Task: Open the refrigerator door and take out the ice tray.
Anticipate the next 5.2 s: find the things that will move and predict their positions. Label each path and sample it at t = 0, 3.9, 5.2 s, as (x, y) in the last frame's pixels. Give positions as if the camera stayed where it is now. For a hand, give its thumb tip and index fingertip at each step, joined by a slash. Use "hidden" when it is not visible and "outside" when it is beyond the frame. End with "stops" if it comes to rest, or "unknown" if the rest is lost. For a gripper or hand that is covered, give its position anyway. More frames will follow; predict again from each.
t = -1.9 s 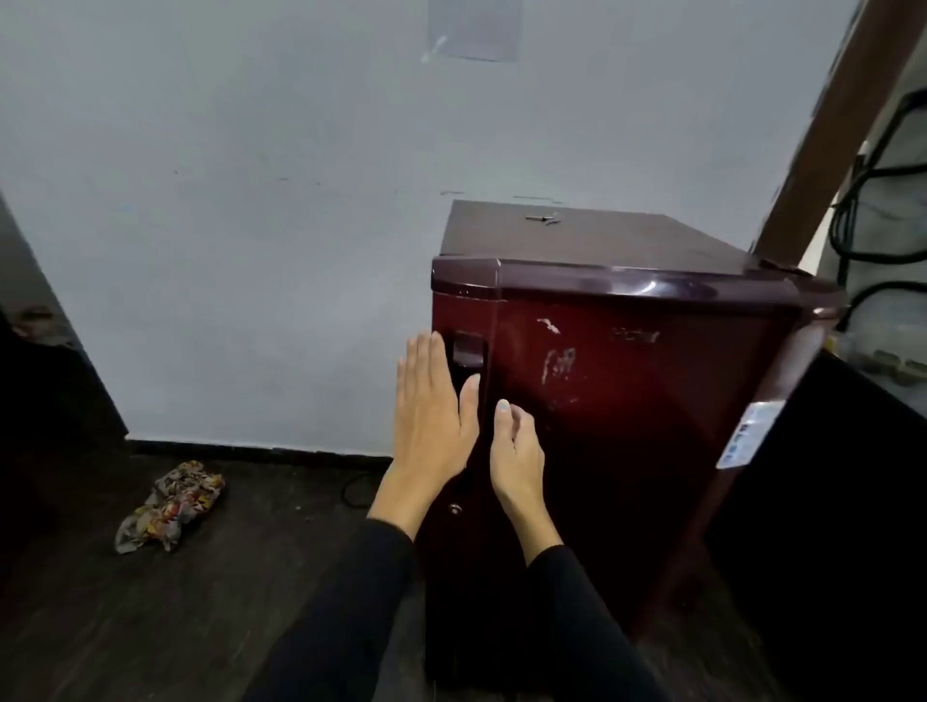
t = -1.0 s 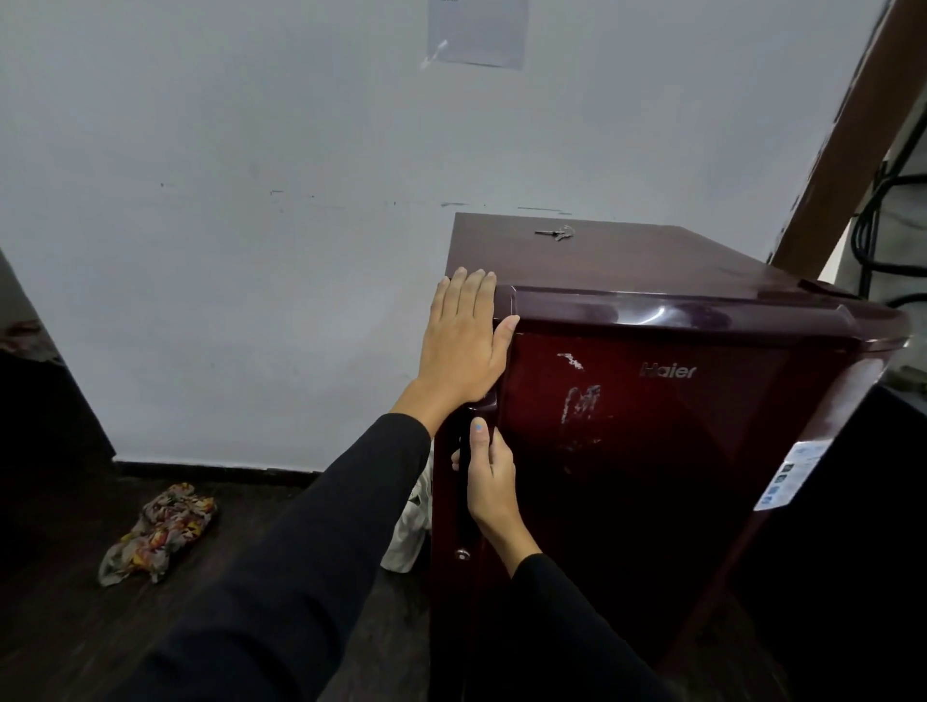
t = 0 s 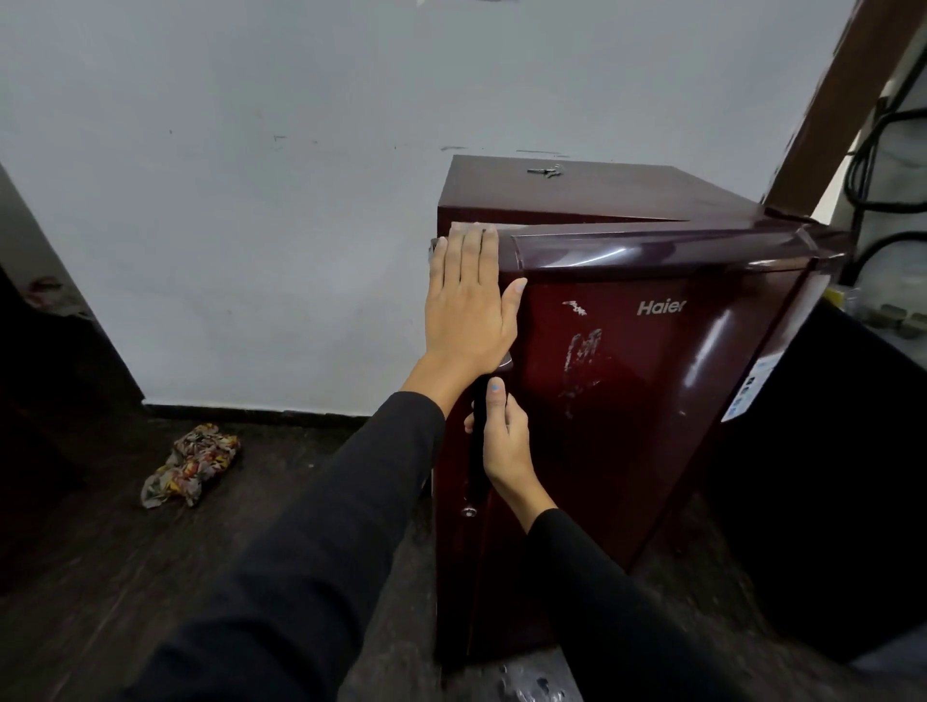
maroon refrigerator door: (601, 427) (827, 532) (827, 532)
left hand: (518, 275)/(484, 231) outside (522, 269)/(513, 271)
right hand: (491, 379)/(471, 411) outside (627, 270)/(634, 275)

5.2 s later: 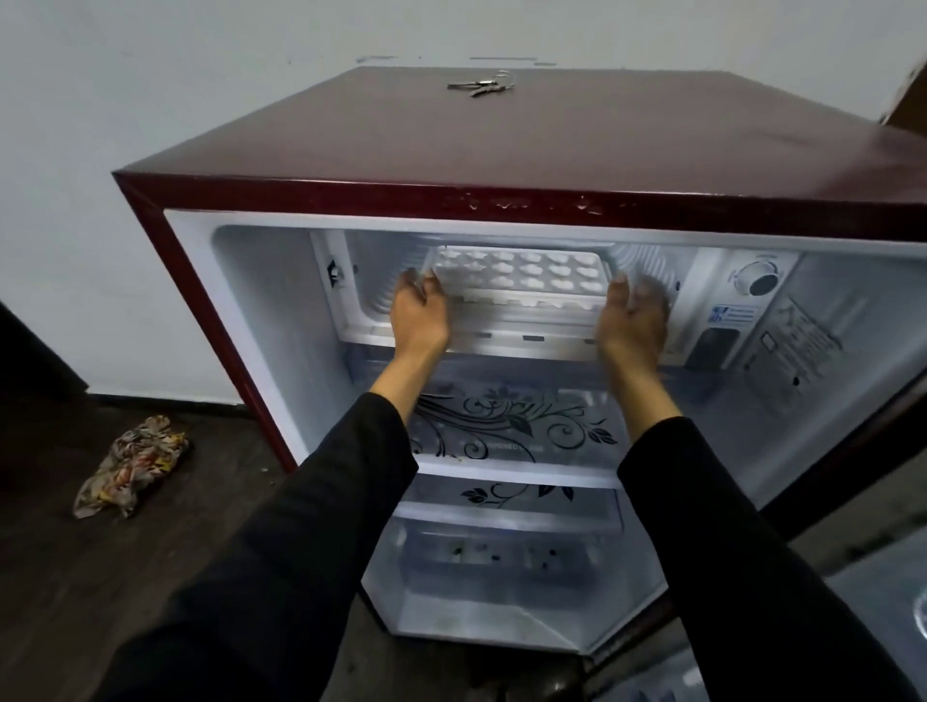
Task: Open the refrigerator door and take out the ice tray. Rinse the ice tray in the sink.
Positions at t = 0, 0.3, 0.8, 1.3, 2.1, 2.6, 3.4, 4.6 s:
white ice tray: (519, 274) (516, 271) (511, 275) (519, 344) outside hidden hidden hidden
left hand: (428, 273)/(422, 273) (416, 267)/(427, 274) (417, 283)/(427, 278) (405, 327)/(408, 336) outside unknown
right hand: (622, 273)/(638, 277) (606, 266)/(625, 281) (596, 296)/(602, 296) (628, 357)/(631, 351) unknown

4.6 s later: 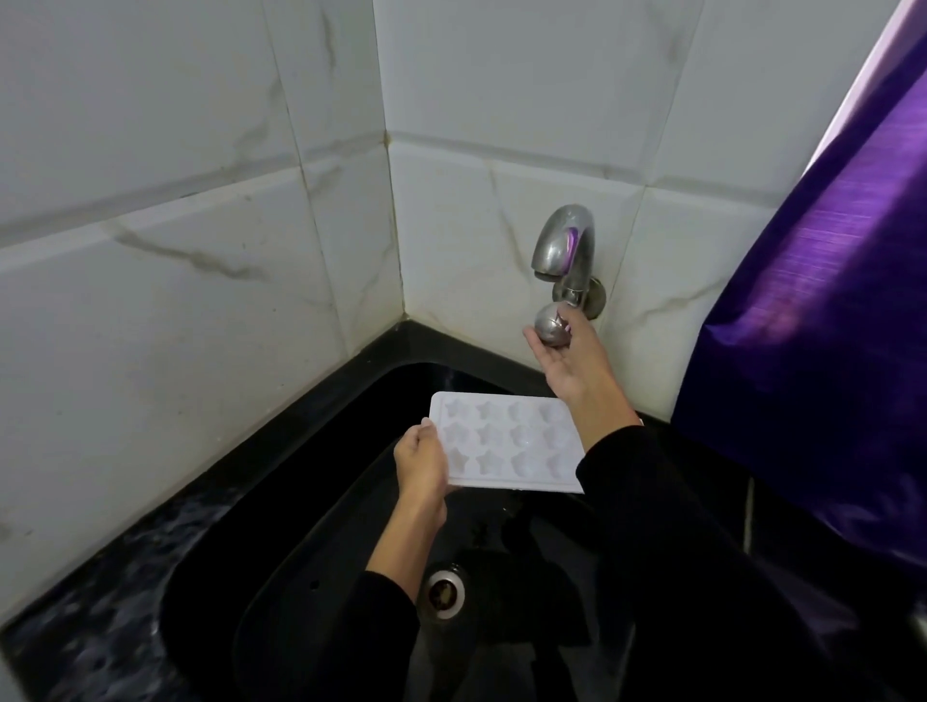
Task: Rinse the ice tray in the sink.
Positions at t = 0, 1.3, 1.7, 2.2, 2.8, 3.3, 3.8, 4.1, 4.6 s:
white ice tray: (524, 441) (545, 473) (553, 482) (547, 488) (537, 494) (524, 486) (532, 497) (552, 487) (510, 487)
left hand: (427, 420)/(452, 428) (427, 455)/(452, 462) (434, 465)/(458, 471) (433, 457)/(458, 468) (438, 468)/(462, 491) (440, 470)/(474, 469) (443, 472)/(475, 477) (461, 463)/(501, 468) (415, 463)/(449, 464)
right hand: (552, 303)/(553, 316) (460, 459)/(492, 412) (494, 461)/(539, 428) (491, 465)/(528, 428) (509, 494)/(551, 481) (497, 496)/(512, 443) (557, 469)/(604, 443) (461, 475)/(479, 432) (558, 460)/(585, 449)

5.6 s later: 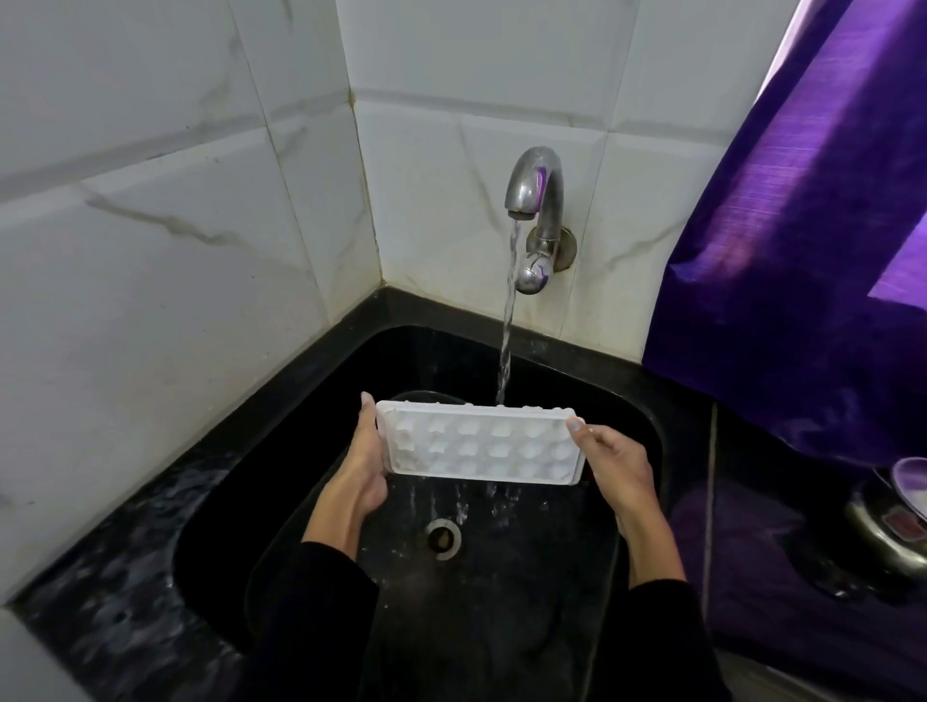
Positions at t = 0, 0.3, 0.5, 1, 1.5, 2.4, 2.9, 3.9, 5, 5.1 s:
white ice tray: (481, 441) (503, 446) (514, 445) (547, 441) (577, 435) (503, 424) (445, 433) (468, 403) (503, 393) (501, 395)
left hand: (364, 392)/(421, 416) (405, 423)/(432, 427) (413, 422)/(437, 430) (446, 422)/(464, 423) (473, 405)/(491, 413) (408, 405)/(417, 407) (333, 427)/(356, 430) (363, 397)/(381, 399) (406, 385)/(426, 386) (403, 385)/(425, 387)
right hand: (570, 419)/(566, 436) (603, 414)/(593, 453) (622, 431)/(612, 417) (657, 444)/(652, 439) (696, 456)/(666, 450) (617, 437)/(604, 421) (554, 430)/(547, 415) (542, 308)/(554, 311) (533, 255)/(527, 272) (532, 258)/(527, 278)

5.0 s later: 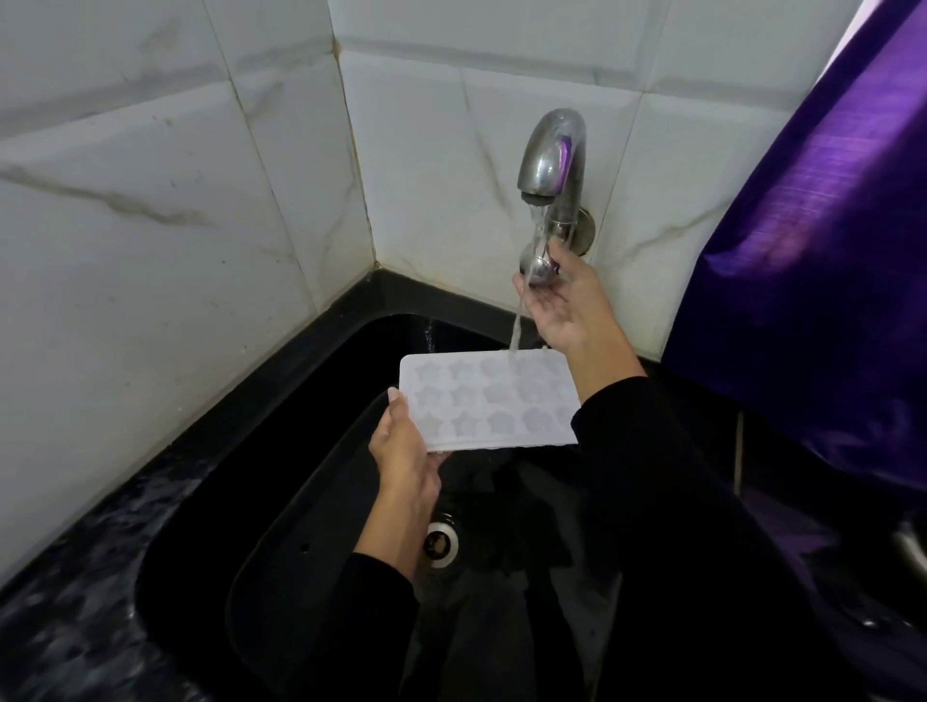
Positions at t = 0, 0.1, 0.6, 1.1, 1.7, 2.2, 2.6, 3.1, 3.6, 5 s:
white ice tray: (507, 398) (505, 401) (486, 458) (481, 560) (504, 630) (506, 631) (510, 625) (508, 621) (503, 628) (510, 625)
left hand: (398, 388)/(420, 388) (395, 389)/(419, 390) (347, 442)/(377, 443) (320, 543)/(371, 537) (310, 617)/(369, 618) (299, 641)/(363, 637) (306, 635)/(367, 639) (321, 626)/(374, 636) (305, 643)/(363, 639) (318, 636)/(377, 642)
right hand: (545, 241)/(537, 259) (544, 245)/(537, 266) (613, 383)/(610, 421) (645, 530)/(604, 543) (698, 593)/(655, 603) (708, 595)/(622, 531) (670, 582)/(594, 538) (659, 579)/(591, 532) (661, 589)/(582, 545) (636, 580)/(551, 541)

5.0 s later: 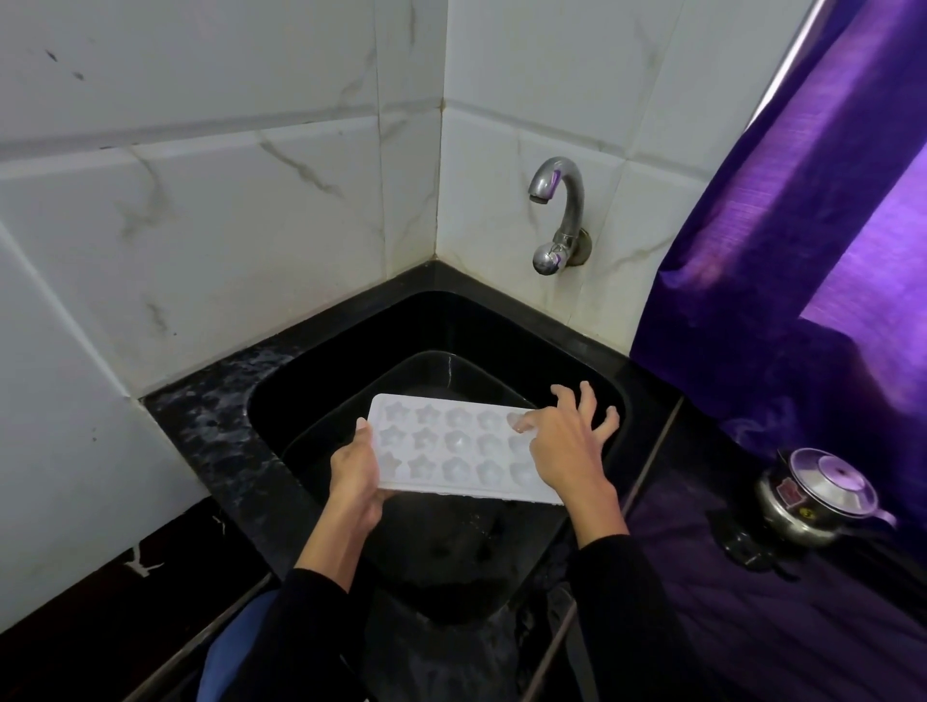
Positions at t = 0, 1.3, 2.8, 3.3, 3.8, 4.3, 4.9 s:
right hand: (559, 443)/(512, 416) (553, 447)/(508, 426) (525, 447)/(471, 416) (522, 443)/(476, 423) (521, 444)/(479, 421) (522, 446)/(474, 420) (491, 447)/(448, 408)

